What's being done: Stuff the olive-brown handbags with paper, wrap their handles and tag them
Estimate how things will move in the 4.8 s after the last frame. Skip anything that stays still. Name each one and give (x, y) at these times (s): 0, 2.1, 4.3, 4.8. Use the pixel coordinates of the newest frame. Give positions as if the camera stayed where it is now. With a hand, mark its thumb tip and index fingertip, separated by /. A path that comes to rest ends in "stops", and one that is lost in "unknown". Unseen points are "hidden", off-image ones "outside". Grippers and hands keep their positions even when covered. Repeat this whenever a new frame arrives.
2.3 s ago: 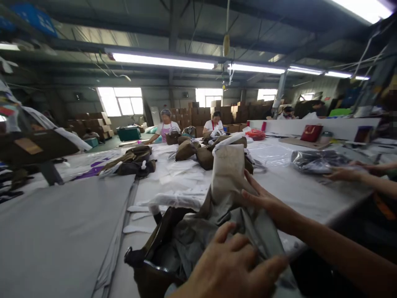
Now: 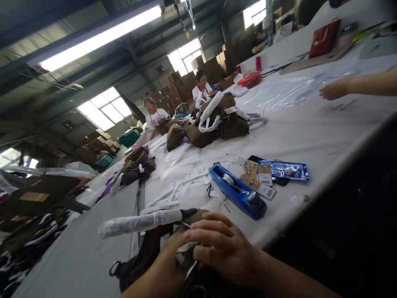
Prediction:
olive-brown handbag with white-wrapped handles: (164, 257) (177, 251) hidden (195, 228)
left hand: (202, 245)/(207, 229) (157, 259)/(166, 238) unknown
right hand: (201, 250)/(191, 249) (199, 233)/(195, 235) unknown

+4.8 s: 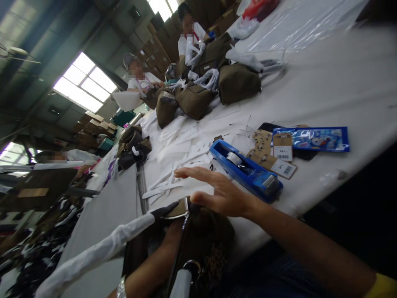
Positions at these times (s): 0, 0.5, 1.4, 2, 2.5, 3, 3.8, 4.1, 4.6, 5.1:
olive-brown handbag with white-wrapped handles: (189, 252) (163, 292) (171, 281) outside outside (162, 289) outside outside outside outside
right hand: (187, 207)/(174, 185) (184, 196)/(185, 212) (189, 215)/(191, 204) (198, 221)/(192, 212) (189, 231)/(194, 220) (194, 191)/(202, 193) outside (118, 276)/(112, 260) (119, 292)/(128, 250) outside

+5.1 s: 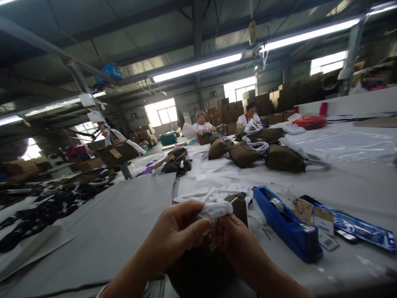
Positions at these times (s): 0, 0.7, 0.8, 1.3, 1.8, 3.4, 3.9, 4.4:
olive-brown handbag with white-wrapped handles: (205, 263) (211, 252) (213, 253) (208, 248) (209, 250) hidden (192, 254) (192, 254)
white serrated plastic strip: hidden hidden hidden hidden hidden hidden (252, 193) (258, 246)
left hand: (211, 220)/(213, 211) (198, 199)/(198, 181) (200, 199)/(201, 181) (198, 200)/(195, 180) (197, 194)/(196, 203) unknown
right hand: (217, 213)/(209, 214) (234, 183)/(224, 181) (225, 183)/(213, 193) (223, 190)/(213, 182) (213, 199)/(205, 183) (230, 190)/(232, 187) (247, 198)/(239, 195) (279, 253)/(275, 257)

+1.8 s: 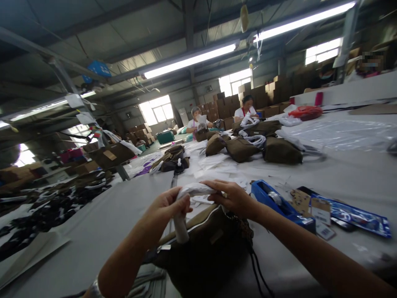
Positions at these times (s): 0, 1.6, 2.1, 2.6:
olive-brown handbag with white-wrapped handles: (205, 252) hidden (191, 254) (191, 254)
white serrated plastic strip: hidden hidden (248, 189) (256, 242)
right hand: (209, 198)/(200, 182) (227, 186)/(229, 183) (243, 194)/(236, 192) (277, 248)/(273, 252)

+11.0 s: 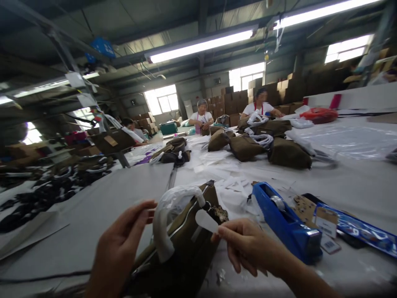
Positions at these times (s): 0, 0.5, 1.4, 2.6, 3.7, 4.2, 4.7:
olive-brown handbag with white-wrapped handles: (180, 252) (178, 258) (173, 263) (167, 270) (180, 238) stops
white serrated plastic strip: (210, 223) (180, 208) (172, 189) (165, 193) (177, 225) stops
right hand: (217, 226)/(213, 244) (181, 210)/(184, 223) (172, 195)/(174, 197) (187, 214)/(175, 211) (253, 232)/(248, 233) (241, 217)/(238, 219) (241, 218)/(236, 220)

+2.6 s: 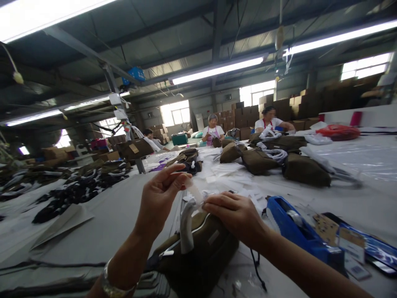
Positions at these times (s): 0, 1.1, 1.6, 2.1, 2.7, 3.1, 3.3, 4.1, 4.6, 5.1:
olive-brown handbag with white-wrapped handles: (195, 255) (203, 234) stops
white serrated plastic strip: (194, 190) (202, 220) stops
thin clear plastic tag fastener: hidden hidden hidden hidden hidden (259, 254) (258, 257) (258, 264) (263, 256) hidden
left hand: (187, 174)/(184, 165) (200, 232)/(215, 225) (249, 276)/(262, 270) (253, 281)/(264, 280) (240, 264)/(248, 251) (261, 278)/(259, 261) (260, 288)/(265, 291) (257, 269)/(258, 271) (253, 267)/(254, 281) (254, 292)/(254, 295)
right hand: (212, 209)/(203, 206) (269, 242)/(263, 245) (256, 227)/(253, 228) (256, 228)/(250, 230) (249, 220)/(246, 222) (267, 245)/(267, 251) (284, 240)/(282, 241) (264, 267)/(260, 269) (278, 238)/(275, 242) (262, 230)/(254, 224)

